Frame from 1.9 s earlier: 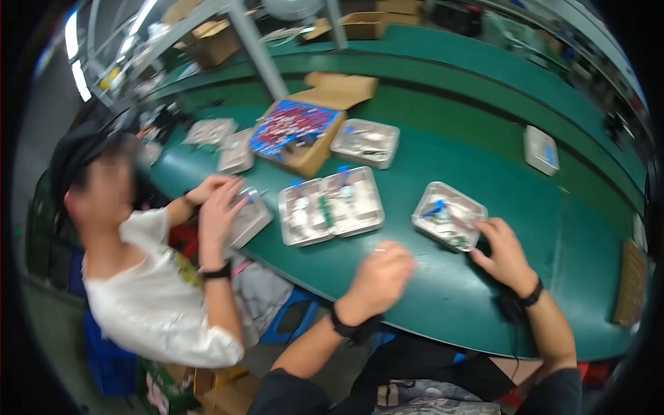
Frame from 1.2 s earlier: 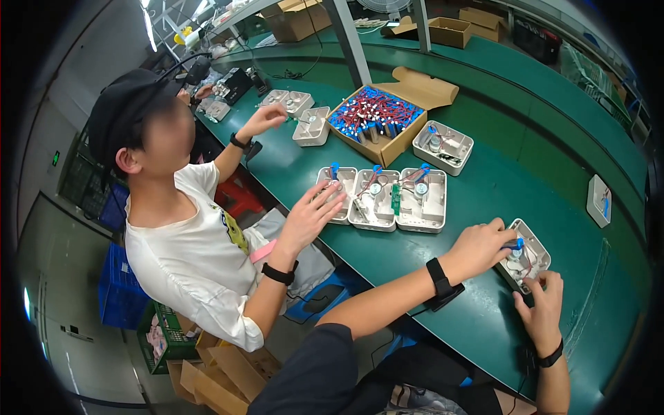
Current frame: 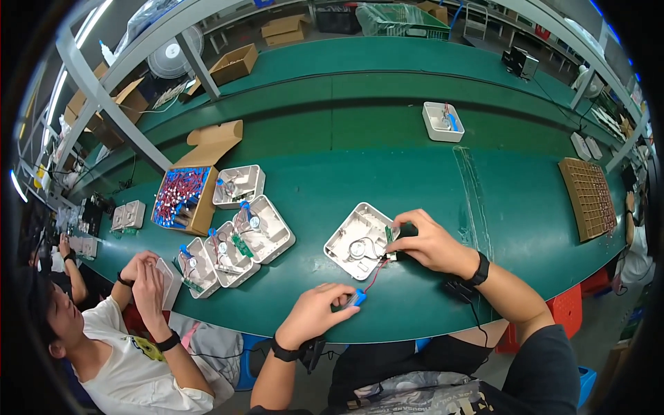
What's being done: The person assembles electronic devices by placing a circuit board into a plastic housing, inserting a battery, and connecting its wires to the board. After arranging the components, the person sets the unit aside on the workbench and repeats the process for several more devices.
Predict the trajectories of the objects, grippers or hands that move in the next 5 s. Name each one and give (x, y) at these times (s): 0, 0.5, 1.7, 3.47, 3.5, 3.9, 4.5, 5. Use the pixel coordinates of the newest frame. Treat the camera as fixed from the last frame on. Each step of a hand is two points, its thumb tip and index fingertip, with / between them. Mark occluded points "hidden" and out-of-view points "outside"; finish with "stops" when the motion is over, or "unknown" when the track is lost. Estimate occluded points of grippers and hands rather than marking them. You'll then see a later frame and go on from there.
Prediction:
white plastic housing with speaker: (361, 241) (367, 239) (363, 257) (387, 278) (388, 279) (395, 288) (402, 291) (400, 292)
green circuit board: (389, 237) (398, 239) (366, 250) (374, 251) (374, 253) (380, 262) (409, 275) (411, 291)
blue cylindrical battery: (359, 298) (388, 289) (388, 289) hidden hidden hidden hidden hidden
left hand: (354, 305)/(352, 293) (355, 252)/(346, 237) (353, 258)/(349, 256) (369, 263)/(366, 243) (370, 264)/(368, 244) (380, 273)/(375, 254) (387, 285)/(383, 264) (379, 289)/(377, 278)
right hand: (401, 251)/(388, 247) (409, 250)/(402, 247) (397, 264)/(388, 253) (400, 252)/(397, 244) (401, 254)/(397, 245) (409, 265)/(402, 256) (431, 273)/(423, 267) (427, 288)/(425, 279)

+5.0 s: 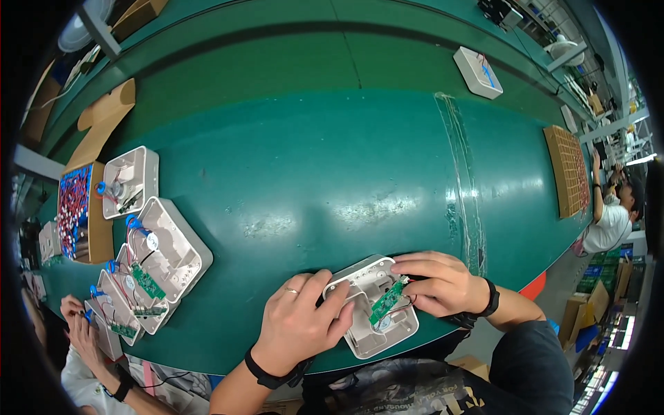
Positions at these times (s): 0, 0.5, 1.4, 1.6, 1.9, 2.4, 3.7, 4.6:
green circuit board: (387, 301) (385, 311) (381, 314) (381, 314) (380, 315) (381, 316) (376, 316) (385, 276)
left hand: (343, 303)/(340, 290) (336, 308)/(336, 294) (329, 311)/(337, 293) (328, 311)/(335, 295) (328, 312)/(335, 296) (326, 313)/(335, 295) (322, 313)/(332, 297) (341, 292)/(343, 266)

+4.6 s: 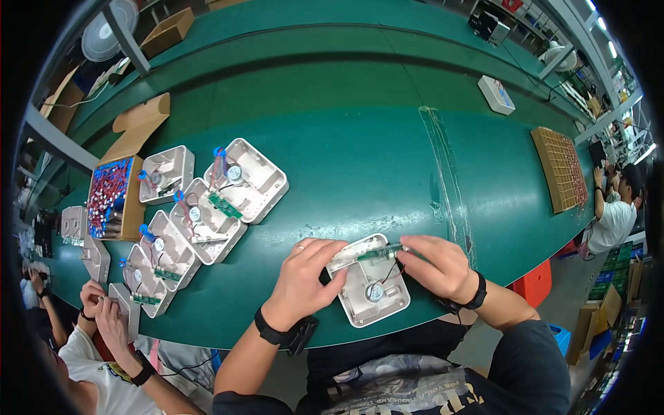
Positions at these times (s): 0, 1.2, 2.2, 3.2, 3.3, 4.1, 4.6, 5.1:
white plastic housing with speaker: (370, 282) (371, 287) (365, 276) (352, 261) stops
green circuit board: (379, 253) (358, 255) (350, 247) (334, 237) stops
blue cylindrical battery: hidden hidden (405, 264) hidden hidden (386, 240) (371, 245) (360, 242)
left hand: (342, 269)/(344, 244) (348, 262)/(347, 254) (341, 257)/(340, 252) (341, 240)/(334, 239) (344, 238)/(337, 238) (338, 241)/(333, 241) (334, 243)/(330, 242) (333, 243)/(329, 241)
right hand: (406, 265)/(403, 256) (377, 255)/(375, 249) (397, 249)/(390, 232) (380, 252)/(373, 238) (392, 253)/(383, 240) (397, 236)/(389, 219) (369, 245)/(370, 228) (361, 243)/(360, 231)

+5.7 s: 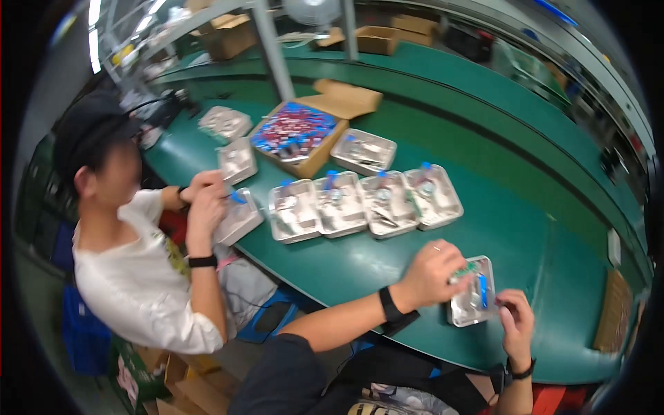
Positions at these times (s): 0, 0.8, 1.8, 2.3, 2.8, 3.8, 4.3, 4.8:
white plastic housing with speaker: (472, 292) (472, 292) (472, 292) (458, 289) (496, 291) (532, 182) stops
green circuit board: (466, 269) (466, 269) (466, 269) (452, 268) (494, 266) (531, 160) (531, 160) hidden
blue cylindrical battery: (483, 290) (483, 290) (483, 290) (471, 287) (508, 293) (540, 186) stops
white plastic housing with speaker: (434, 197) (434, 197) (434, 197) (448, 198) (459, 230) (465, 251) (465, 264) (467, 273)
green circuit board: (413, 203) (413, 203) (413, 203) (428, 198) (435, 221) (445, 232) (461, 235) (474, 244)
blue cylindrical battery: (424, 171) (424, 171) (424, 171) (441, 177) (465, 206) (486, 233) (495, 247) hidden
left hand: (465, 281)/(459, 268) (457, 352)/(435, 339) (459, 294)/(439, 292) (446, 227)/(443, 224) (429, 256)/(440, 252) (443, 244)/(439, 219) (451, 243)/(455, 231) (466, 243)/(467, 237)
right hand: (492, 311)/(491, 296) (447, 341)/(434, 300) (445, 343)/(454, 308) (468, 320)/(470, 305) (496, 324)/(500, 317) (487, 242)/(486, 219) (493, 253)/(491, 233) (497, 251)/(492, 239)

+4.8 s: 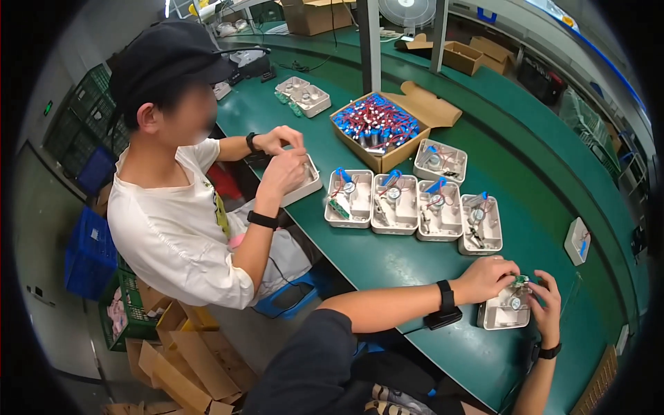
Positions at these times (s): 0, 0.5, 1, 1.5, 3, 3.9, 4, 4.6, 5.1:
white plastic housing with speaker: (505, 306) (505, 312) (499, 314) (492, 321) (486, 303) (482, 304) (483, 304) (482, 305) (475, 305)
green circuit board: (519, 281) (516, 285) (516, 289) (509, 295) (508, 287) (499, 287) (499, 287) (487, 283) (486, 282)
left hand: (513, 278)/(515, 273) (510, 288)/(514, 279) (497, 299)/(508, 284) (492, 303)/(503, 290) (473, 316)/(507, 263) (486, 291)/(502, 272) (488, 291)/(505, 272) (488, 292)/(499, 279) (488, 289)/(496, 277)
right hand: (533, 296)/(533, 282) (524, 298)/(526, 289) (524, 301)/(526, 297) (518, 307)/(521, 302) (514, 304)/(520, 300) (510, 306)/(514, 301) (509, 306)/(513, 301) (513, 299)/(516, 288) (511, 300)/(513, 290)

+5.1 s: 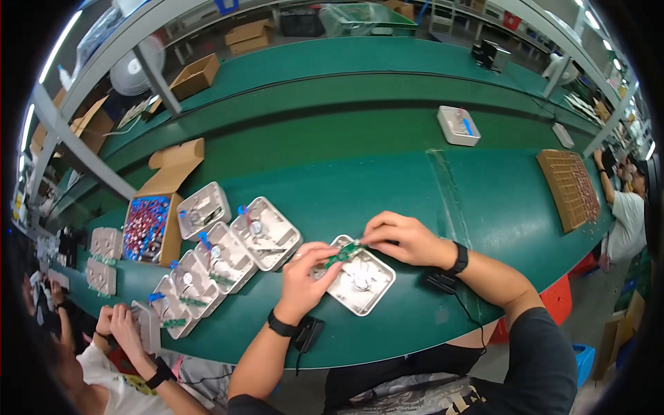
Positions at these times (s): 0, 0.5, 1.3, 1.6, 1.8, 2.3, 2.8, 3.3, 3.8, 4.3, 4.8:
white plastic housing with speaker: (357, 277) (370, 268) (392, 297) (393, 299) (394, 303) (390, 301) (385, 293) (381, 294) (372, 294) (369, 291) (369, 289)
green circuit board: (341, 255) (372, 242) (372, 276) (372, 279) (373, 283) (376, 284) (381, 278) (370, 281) (367, 275) (365, 258) (369, 258)
left hand: (342, 265)/(339, 251) (363, 262)/(351, 233) (375, 285)/(377, 257) (375, 289)/(376, 265) (377, 292)/(376, 268) (375, 294)/(374, 267) (368, 290)/(362, 262) (367, 289)/(363, 260) (358, 287)/(352, 258) (350, 277)/(335, 256) (354, 278)/(338, 256)
right hand: (376, 253)/(366, 245) (397, 245)/(389, 238) (401, 278)/(391, 269) (402, 281)/(392, 270) (404, 287)/(395, 274) (407, 290)/(399, 276) (410, 285)/(401, 271) (399, 283)/(390, 270) (394, 280)/(389, 266) (389, 270)/(387, 257) (394, 268)/(390, 258)

